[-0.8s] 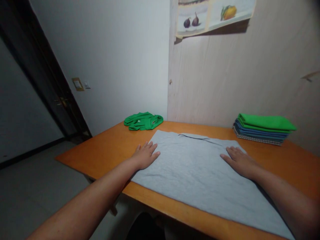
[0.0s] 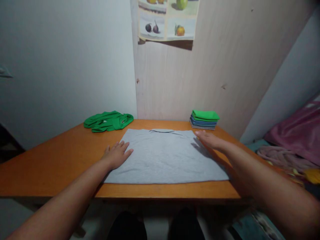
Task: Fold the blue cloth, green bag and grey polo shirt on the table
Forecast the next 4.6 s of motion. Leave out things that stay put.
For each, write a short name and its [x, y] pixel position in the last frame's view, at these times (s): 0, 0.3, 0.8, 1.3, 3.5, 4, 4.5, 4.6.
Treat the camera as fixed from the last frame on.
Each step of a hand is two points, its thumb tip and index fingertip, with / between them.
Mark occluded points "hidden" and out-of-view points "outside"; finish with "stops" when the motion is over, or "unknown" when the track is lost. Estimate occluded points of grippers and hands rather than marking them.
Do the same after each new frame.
left hand: [132, 151]/[129, 144] [132, 150]/[128, 143] [109, 181]/[115, 173] [112, 177]/[114, 176] [127, 131]/[124, 136] [125, 138]/[121, 138] unknown

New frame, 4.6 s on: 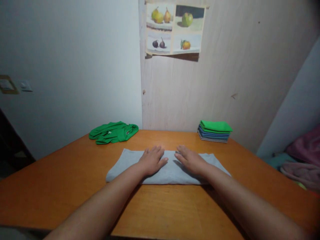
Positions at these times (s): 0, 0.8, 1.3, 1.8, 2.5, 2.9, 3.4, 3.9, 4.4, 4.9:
left hand: [166, 159]/[164, 151] [162, 160]/[159, 154] [154, 157]/[149, 153] [154, 158]/[148, 151] [172, 163]/[168, 155] [174, 167]/[169, 158] [158, 163]/[154, 155] [141, 167]/[136, 158] stops
right hand: [176, 155]/[177, 150] [212, 156]/[212, 157] [211, 149]/[209, 150] [195, 162]/[198, 154] [176, 158]/[180, 149] [172, 161]/[176, 153] unknown

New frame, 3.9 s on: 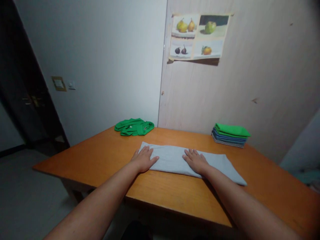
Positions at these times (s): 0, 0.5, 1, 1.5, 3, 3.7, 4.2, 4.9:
grey polo shirt: [180, 161] [180, 161] [180, 161] [180, 161] [180, 161] [180, 161] [183, 161] [188, 162]
left hand: [158, 157]/[153, 150] [158, 157]/[152, 149] [157, 157]/[152, 149] [194, 166]/[187, 156] [178, 158]/[171, 150] [157, 150]/[153, 148] unknown
right hand: [183, 156]/[185, 151] [203, 159]/[208, 155] [209, 159]/[216, 156] [209, 159]/[216, 156] [186, 156]/[188, 150] stops

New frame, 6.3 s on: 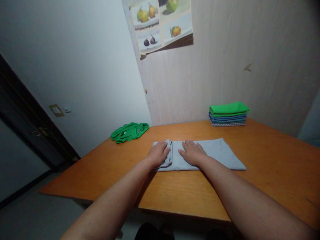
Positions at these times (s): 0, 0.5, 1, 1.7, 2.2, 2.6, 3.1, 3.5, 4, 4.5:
grey polo shirt: [191, 155] [191, 155] [191, 155] [191, 155] [191, 155] [191, 155] [191, 155] [191, 155] [187, 155] [172, 155]
left hand: [169, 148]/[168, 146] [175, 155]/[171, 146] [157, 136]/[161, 139] [179, 161]/[177, 150] unknown

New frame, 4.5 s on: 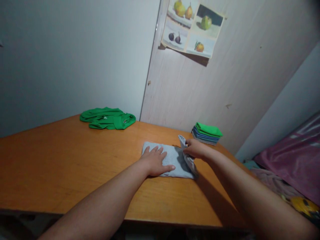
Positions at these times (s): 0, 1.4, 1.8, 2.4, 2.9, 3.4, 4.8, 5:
grey polo shirt: [173, 160] [168, 161] [168, 161] [168, 161] [168, 161] [168, 161] [149, 153] [151, 152]
left hand: [176, 168]/[168, 154] [172, 164]/[167, 151] [172, 164]/[167, 153] [166, 158]/[164, 149] [165, 160]/[164, 152] [169, 161]/[169, 152] unknown
right hand: [184, 154]/[183, 151] [168, 156]/[167, 148] [169, 156]/[167, 149] [167, 154]/[167, 148] [167, 155]/[166, 148] [185, 151]/[186, 154] [148, 164]/[149, 161] [143, 171]/[143, 167]

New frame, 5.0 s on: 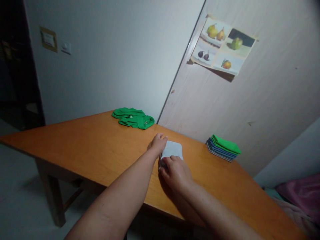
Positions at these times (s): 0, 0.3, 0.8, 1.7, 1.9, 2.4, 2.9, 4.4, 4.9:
grey polo shirt: [172, 153] [173, 159] [179, 163] [181, 163] [182, 163] [183, 164] [190, 168] [185, 165] [185, 165]
left hand: [169, 141]/[165, 137] [168, 147]/[168, 141] [169, 145]/[168, 150] unknown
right hand: [163, 168]/[162, 165] [185, 162]/[180, 157] [198, 172]/[192, 166] [195, 180]/[187, 169] [194, 182]/[186, 171] [191, 186]/[187, 172] [196, 188]/[193, 171] [196, 166]/[194, 166] [196, 166]/[194, 168]

